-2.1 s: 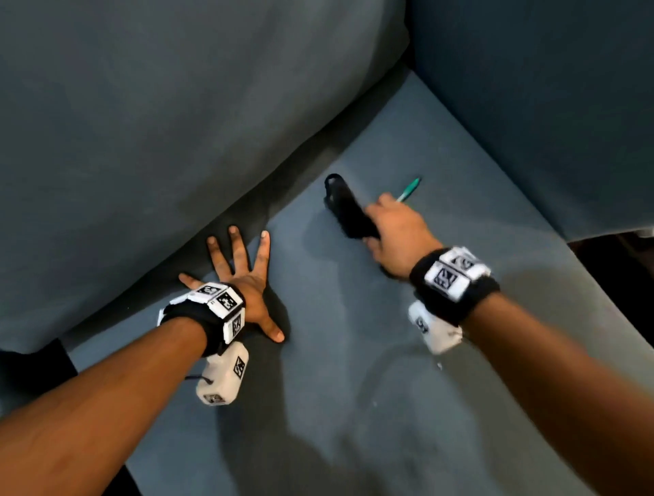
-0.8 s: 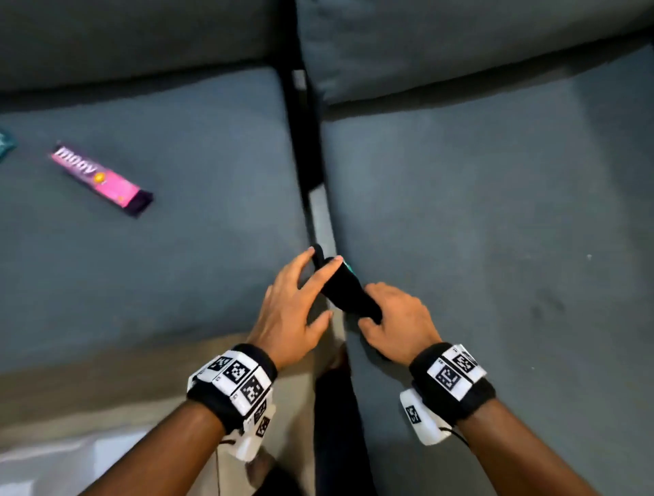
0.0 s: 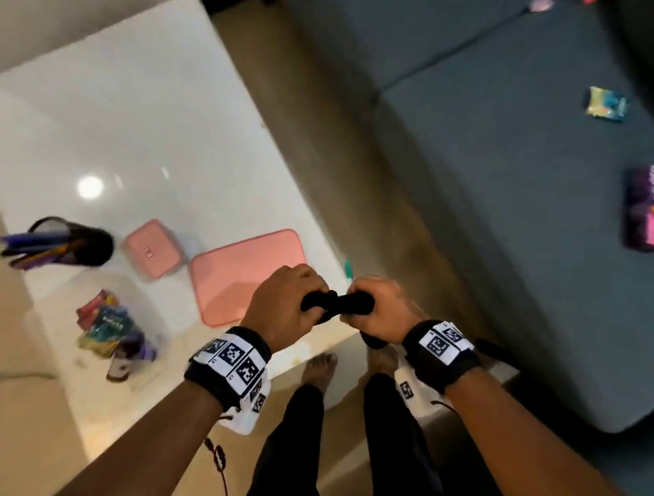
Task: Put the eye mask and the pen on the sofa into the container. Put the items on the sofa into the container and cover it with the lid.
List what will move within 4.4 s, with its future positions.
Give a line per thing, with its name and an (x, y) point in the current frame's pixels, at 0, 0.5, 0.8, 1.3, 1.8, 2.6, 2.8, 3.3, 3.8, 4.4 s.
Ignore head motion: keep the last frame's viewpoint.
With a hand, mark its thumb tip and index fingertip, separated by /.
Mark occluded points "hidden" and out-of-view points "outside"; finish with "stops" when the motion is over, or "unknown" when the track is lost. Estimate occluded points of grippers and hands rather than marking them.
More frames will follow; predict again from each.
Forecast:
black eye mask: (339, 304) (143, 303) (70, 350) (100, 332) stops
green pen: (348, 272) (279, 259) (194, 288) (102, 312) (16, 217) (53, 232) (53, 232) hidden hidden hidden
pink and purple Moov box: (642, 208) (642, 208) (642, 208) (642, 208) (642, 208) (642, 208) (642, 208) (642, 208) outside (557, 157)
left hand: (323, 311)/(329, 301) (123, 329)/(109, 325) (63, 366)/(53, 377) (82, 374)/(60, 360) (60, 361)/(41, 341) (87, 323)/(87, 311) (207, 300)/(212, 290) (514, 235)/(511, 214) (563, 214)/(564, 181) (551, 154)/(559, 140)
right hand: (346, 320)/(351, 307) (265, 262)/(275, 269) (186, 306)/(186, 306) (88, 328)/(87, 315) (2, 226)/(2, 225) (196, 263)/(191, 262) (288, 260)/(282, 259) (572, 231)/(569, 222) outside (593, 135)/(588, 134)

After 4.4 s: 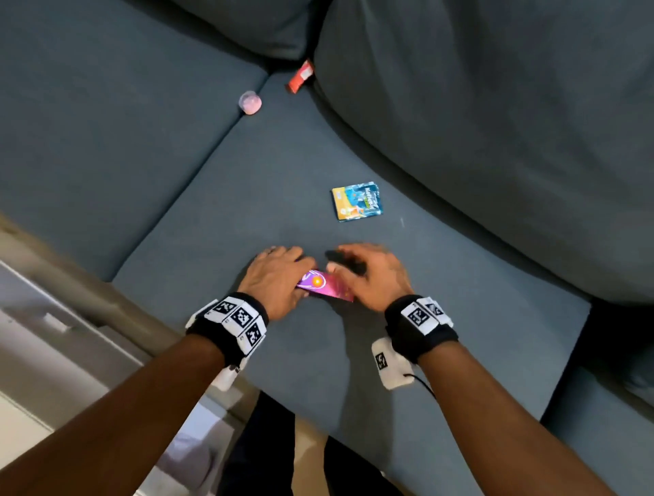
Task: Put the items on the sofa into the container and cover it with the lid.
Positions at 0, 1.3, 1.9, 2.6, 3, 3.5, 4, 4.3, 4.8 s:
pink and purple Moov box: (322, 283) (205, 196) (211, 197) (220, 259) (248, 426) outside outside outside outside
blue and yellow Koflet packet: (357, 201) (245, 205) (248, 206) (251, 267) (284, 410) outside outside outside outside
small red sachet: (300, 76) (300, 76) (291, 98) (314, 284) (321, 361) outside outside outside outside
left hand: (309, 292)/(315, 268) (224, 215)/(208, 202) (229, 216)/(216, 201) (240, 283)/(221, 262) (275, 457)/(253, 435) outside outside outside outside
right hand: (331, 272)/(337, 253) (242, 115)/(235, 100) (292, 99)/(298, 85) (309, 291)/(308, 282) (315, 371)/(315, 363) outside outside outside outside

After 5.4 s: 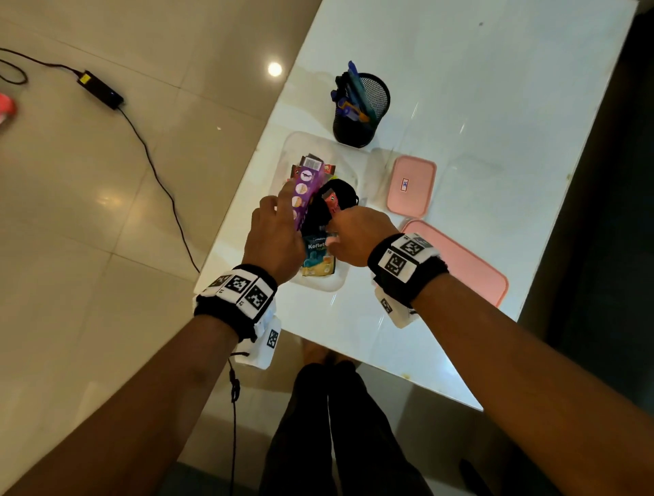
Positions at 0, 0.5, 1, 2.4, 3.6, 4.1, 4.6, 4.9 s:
small pink-lidded box: (411, 186) (411, 186) (411, 186) (324, 250) (339, 177) (346, 177) stops
large pink lid: (458, 268) (458, 268) (458, 268) (458, 268) (458, 268) (458, 268) (458, 268) (445, 283)
left hand: (296, 234)/(288, 185) (286, 241)/(284, 231) (378, 302)/(385, 288) (283, 242)/(267, 209) (269, 258)/(268, 211) (274, 252)/(268, 221) (408, 311)/(408, 266) (426, 284)/(393, 246)
right hand: (331, 241)/(332, 237) (382, 235)/(382, 216) (451, 300)/(464, 264) (318, 289)/(318, 215) (338, 213)/(340, 159) (360, 208)/(370, 164) (483, 329)/(512, 314) (484, 322)/(494, 310)

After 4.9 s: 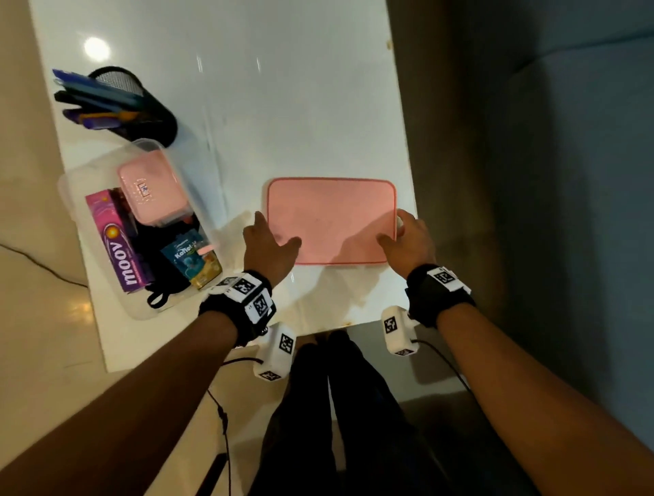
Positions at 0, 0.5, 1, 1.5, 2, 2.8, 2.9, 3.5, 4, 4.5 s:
large pink lid: (331, 221) (291, 199) (133, 246) (132, 238) (139, 231) (142, 230) (141, 231) (134, 231) (136, 230) (148, 229)
left hand: (303, 236)/(262, 218) (208, 238)/(218, 224) (110, 344)/(114, 324) (100, 283)/(78, 257) (119, 287)/(100, 250) (70, 182)/(74, 173) (72, 183)/(74, 174) (124, 281)/(103, 255) (139, 301)/(118, 269) (84, 203)/(73, 178)
right hand: (381, 236)/(388, 218) (387, 164)/(359, 177) (164, 177)/(162, 157) (136, 156)/(143, 137) (146, 144)/(150, 140) (187, 191)/(185, 176) (193, 199)/(188, 184) (210, 248)/(217, 244) (208, 261)/(217, 249) (152, 133)/(166, 147)

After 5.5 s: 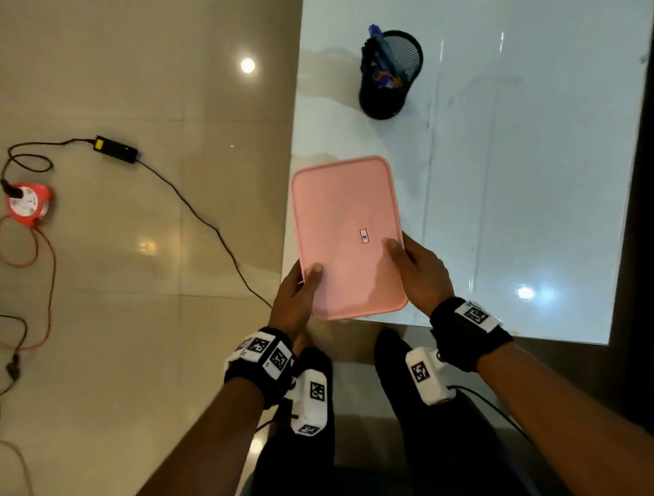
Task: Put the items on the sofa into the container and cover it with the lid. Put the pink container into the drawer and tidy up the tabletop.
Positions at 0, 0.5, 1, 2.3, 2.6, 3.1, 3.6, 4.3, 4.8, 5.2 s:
large pink lid: (348, 237) (216, 258) (114, 255) (152, 117) (126, 100) (166, 103) (258, 138) (260, 118) (256, 111) (256, 111)
white drawer: hidden (259, 154) (259, 154) (253, 141) (225, 142) (209, 116) (209, 116) (209, 116) (243, 135) (274, 150)
left hand: (319, 262)/(320, 258) (206, 284)/(219, 266) (87, 272)/(109, 259) (122, 117)/(140, 113) (91, 97)/(114, 98) (131, 99)/(152, 106) (218, 143)/(220, 128) (222, 146)/(223, 136) (220, 142)/(219, 137) (249, 148)/(275, 143)
right hand: (396, 237)/(390, 225) (252, 257)/(257, 246) (223, 251)/(237, 247) (226, 168)/(261, 167) (185, 166)/(221, 160) (196, 131)/(205, 138) (266, 164)/(273, 168) (271, 150)/(284, 151) (259, 165)/(290, 155) (268, 208)/(314, 192)

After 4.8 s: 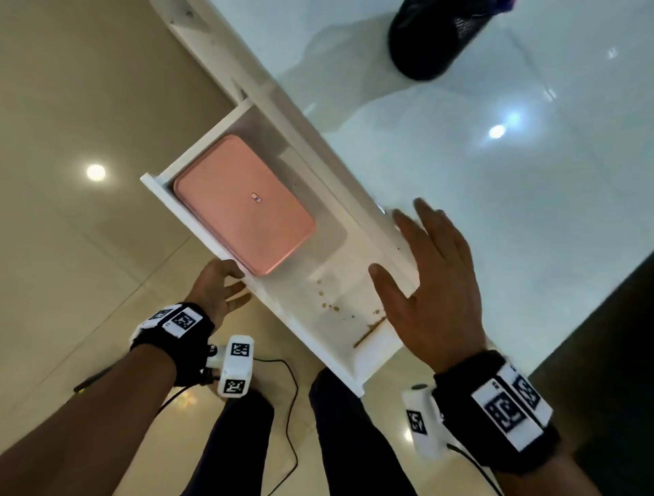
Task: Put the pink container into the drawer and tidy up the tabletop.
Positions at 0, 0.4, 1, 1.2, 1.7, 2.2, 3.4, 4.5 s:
white drawer: (286, 245) (321, 225) (336, 206) (338, 199) (338, 199) hidden hidden hidden
black mesh pen holder: (434, 36) (434, 36) (434, 36) (434, 36) (434, 36) (432, 11) (93, 27) (230, 45)
left hand: (241, 275)/(235, 271) (280, 249)/(291, 216) (315, 226)/(332, 192) (303, 200)/(317, 180) (368, 73)/outside (461, 40)/outside (52, 40)/outside (219, 72)/(213, 15)
right hand: (376, 263)/(395, 215) (404, 293)/(444, 226) (397, 288)/(441, 225) (388, 268)/(441, 210) (390, 149)/(431, 111) (387, 143)/(428, 114) (187, 8)/outside outside

